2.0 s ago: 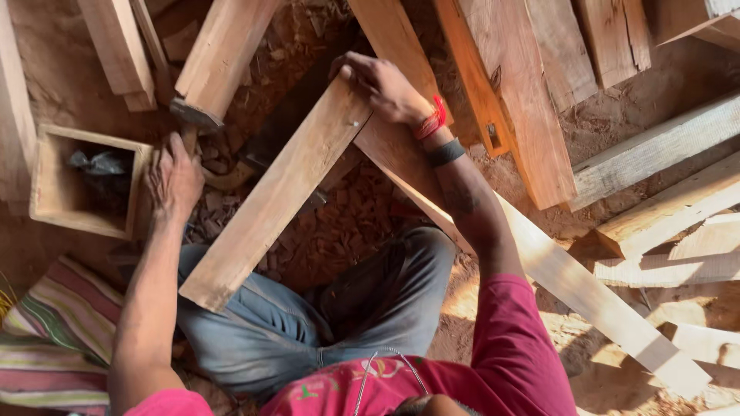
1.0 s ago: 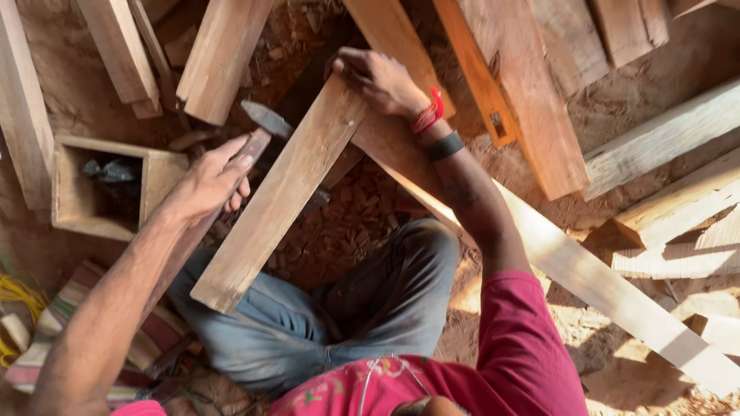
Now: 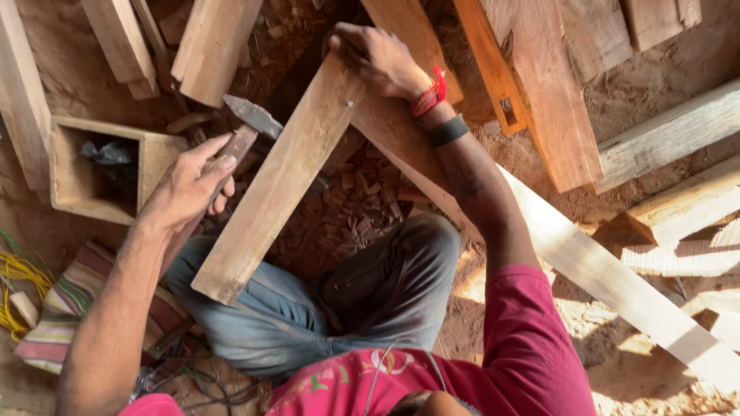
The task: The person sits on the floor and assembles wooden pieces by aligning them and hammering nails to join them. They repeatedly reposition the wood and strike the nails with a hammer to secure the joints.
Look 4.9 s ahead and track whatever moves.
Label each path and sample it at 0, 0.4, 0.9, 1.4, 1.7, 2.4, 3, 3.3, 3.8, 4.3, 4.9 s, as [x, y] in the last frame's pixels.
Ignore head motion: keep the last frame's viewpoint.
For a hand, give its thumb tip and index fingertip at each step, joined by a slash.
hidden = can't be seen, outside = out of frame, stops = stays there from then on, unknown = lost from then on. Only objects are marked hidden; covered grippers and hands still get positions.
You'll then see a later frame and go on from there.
hammer with wooden handle: [222, 168] [211, 163] [277, 162] [217, 140] [23, 114] [263, 141] [233, 116] [250, 129] [242, 119] [259, 143] [274, 146]
short wooden plank: [281, 177] [280, 177] [282, 182] [281, 176] [278, 177] [277, 181] [277, 181] [277, 181] [279, 177] [277, 176] [269, 208]
left hand: [232, 164]/[235, 136] [223, 160]/[220, 120] [260, 197]/[249, 161] [242, 178]/[238, 170] [213, 177]/[220, 183] [251, 169]/[235, 162] [222, 156]/[211, 136] [239, 158]/[226, 150] [234, 149]/[208, 148] [248, 176]/[226, 171] [272, 166]/[253, 156]
right hand: [332, 44]/[335, 45] [331, 41]/[335, 44] [324, 38]/[325, 30] [329, 46]/[336, 48] [325, 39]/[322, 31] [317, 33]/[322, 27] [313, 36]/[315, 34] [311, 36]/[322, 44] [308, 43]/[305, 26] [312, 39]/[314, 26] [434, 40]/outside

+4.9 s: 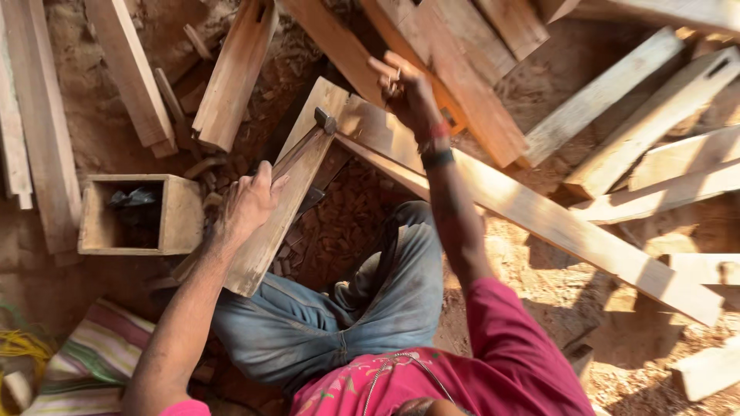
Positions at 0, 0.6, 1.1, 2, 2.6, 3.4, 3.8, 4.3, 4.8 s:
hammer with wooden handle: [283, 165] [278, 208] [276, 202] [275, 203] [269, 203] [269, 203] [272, 202] [272, 209] [273, 215]
metal nail: hidden hidden hidden hidden [408, 113] [412, 122] [385, 98] [349, 88] [342, 92]
left hand: [282, 180]/[267, 176] [280, 228]/[273, 239] [282, 226]/[274, 234] [283, 224]/[275, 231] [274, 225]/[269, 235] [276, 224]/[271, 230] [278, 224]/[269, 221] [278, 227]/[273, 230] [286, 240]/[268, 230]
right hand: [388, 72]/[385, 46] [373, 94]/[355, 92] [365, 106]/[349, 101] [370, 105]/[353, 109] [423, 96]/[408, 105] [416, 113]/[406, 134] [380, 90]/[379, 82] [335, 89]/[333, 79] [335, 94]/[336, 87]

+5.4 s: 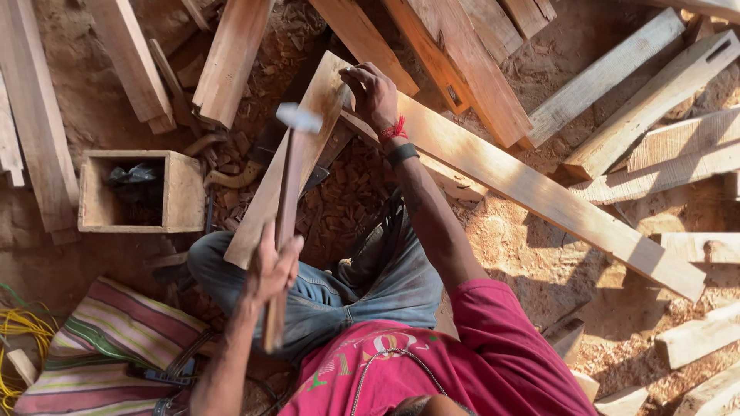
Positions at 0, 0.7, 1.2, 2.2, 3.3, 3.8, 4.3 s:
hammer with wooden handle: [286, 208] [308, 131] [272, 82] [41, 184] [90, 135] [267, 156] [183, 214]
left hand: [300, 241]/[292, 219] [306, 164]/[292, 152] [281, 143]/[273, 141] [149, 153]/[158, 138] [257, 150]/[254, 145] [285, 204]/[275, 206] [181, 253]/[158, 232]
right hand: [343, 74]/[341, 69] [339, 76]/[339, 71] [376, 66]/[379, 20] [382, 63]/[393, 11] [389, 65]/[409, 12] [379, 52]/[395, 15] [396, 150]/[425, 98]

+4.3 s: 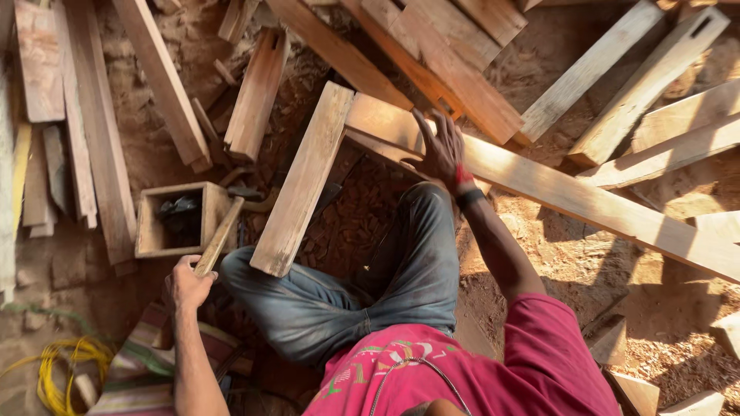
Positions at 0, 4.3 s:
long wooden plank: [538, 185] [524, 211]
right hand: [398, 157]/[415, 107] [653, 350]/[638, 324]

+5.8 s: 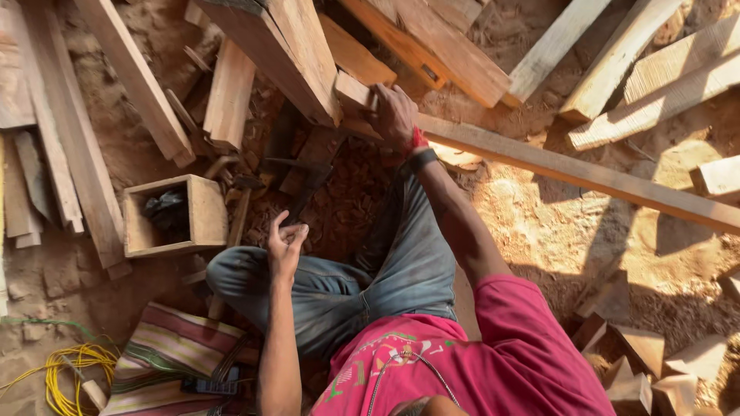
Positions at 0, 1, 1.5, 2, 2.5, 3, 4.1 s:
hammer with wooden handle: [237, 225] [237, 225] [237, 225] [237, 225] [242, 214] [193, 212] [357, 132]
metal nail: hidden hidden [380, 206] [361, 197] [403, 92] [393, 102] [390, 105]
left hand: [305, 223]/[288, 208] [358, 205]/[352, 192] [376, 208]/[371, 208] [353, 201]/[351, 199] [257, 231]/[242, 215] [210, 216]/[201, 206] [346, 176]/[338, 138]
right hand: [353, 109]/[368, 90] [412, 140]/[398, 141] [392, 172]/[378, 176] [366, 192]/[364, 194] [391, 86]/[390, 81] [383, 99]/[383, 95] [386, 103]/[384, 99]

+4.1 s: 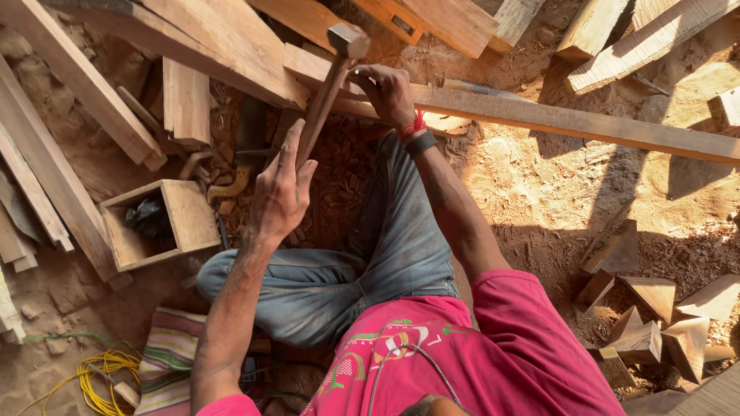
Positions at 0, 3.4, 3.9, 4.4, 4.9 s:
hammer with wooden handle: [314, 118] [117, 61] [233, 114] [272, 103] [255, 87]
wooden wedge block: [314, 68] [280, 67] [278, 79] [266, 71] [271, 77]
metal nail: [355, 73] [315, 64] [303, 72] [302, 72] [298, 76]
left hand: [315, 165]/[297, 125] [174, 42]/[65, 13] [247, 167]/[219, 130] [267, 152]/[251, 125] [249, 146]/[233, 136]
right hand: [349, 71]/[347, 66] [297, 86]/[304, 62] [297, 91]/[298, 67] [294, 91]/[295, 70] [289, 89]/[292, 67]

